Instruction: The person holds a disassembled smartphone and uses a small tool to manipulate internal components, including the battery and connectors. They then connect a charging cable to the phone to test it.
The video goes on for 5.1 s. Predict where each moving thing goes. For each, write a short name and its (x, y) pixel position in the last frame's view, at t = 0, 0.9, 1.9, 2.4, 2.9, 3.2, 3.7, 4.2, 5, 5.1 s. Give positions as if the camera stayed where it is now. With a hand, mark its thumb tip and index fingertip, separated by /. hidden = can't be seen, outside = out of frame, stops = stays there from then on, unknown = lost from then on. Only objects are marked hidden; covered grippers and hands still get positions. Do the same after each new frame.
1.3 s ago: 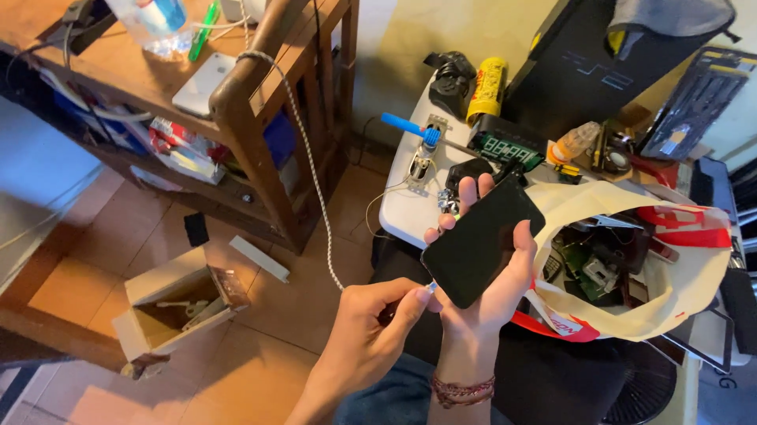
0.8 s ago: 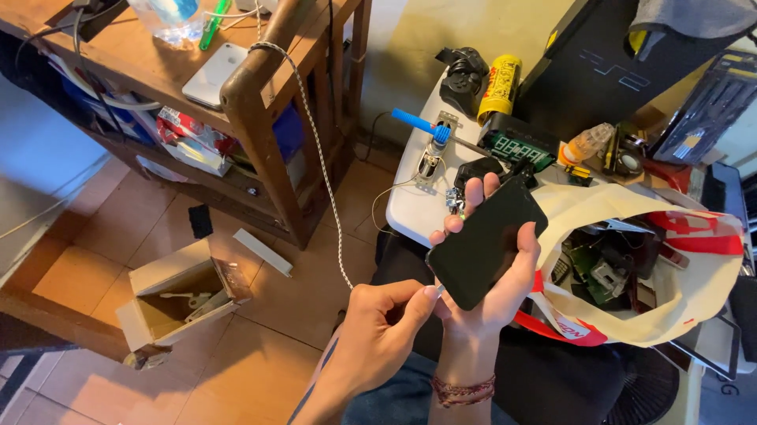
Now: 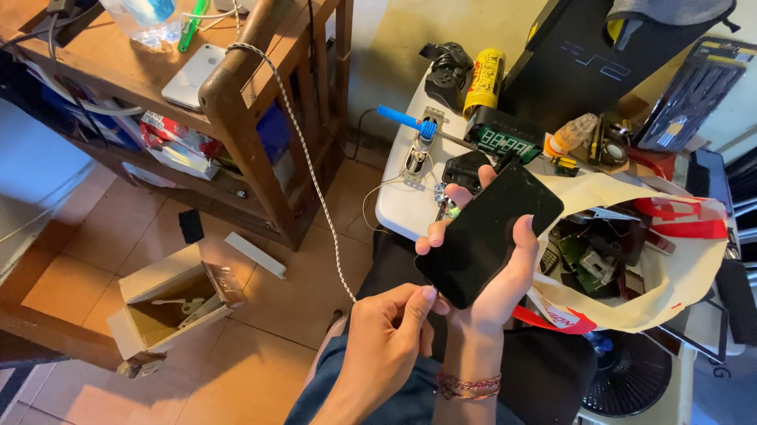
black disassembled smartphone: (490, 235) (481, 251) (501, 242) (511, 244) (524, 255) (525, 255) (526, 257) stops
white braided charging cable: (313, 181) (296, 180) (299, 184) (306, 183) (318, 181) stops
left hand: (430, 289)/(448, 316) (441, 303)/(437, 290) (436, 308)/(439, 299) (455, 321)/(439, 280) (458, 326)/(436, 278) (462, 325)/(439, 278) (464, 325)/(442, 280) stops
right hand: (525, 219)/(484, 171) (519, 226)/(478, 203) (545, 225)/(497, 182) (563, 232)/(502, 180) (591, 257)/(521, 190) (593, 256)/(522, 189) (595, 258)/(523, 189) (597, 259)/(526, 190) (588, 260)/(527, 189) (587, 260)/(528, 187)

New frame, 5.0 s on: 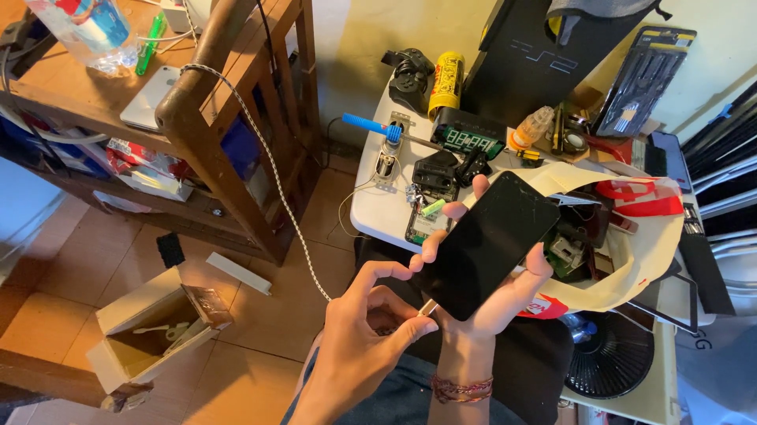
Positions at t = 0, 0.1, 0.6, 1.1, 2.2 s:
black disassembled smartphone: (486, 246) (487, 246) (466, 238) (424, 226) (427, 234)
left hand: (434, 317)/(412, 277) (434, 316)/(411, 278) (426, 312)/(413, 267) (387, 280)/(398, 273) (383, 280)/(399, 269)
right hand: (536, 244)/(479, 182) (535, 243)/(479, 180) (497, 241)/(470, 185) (449, 238)/(470, 187) (457, 255)/(477, 191)

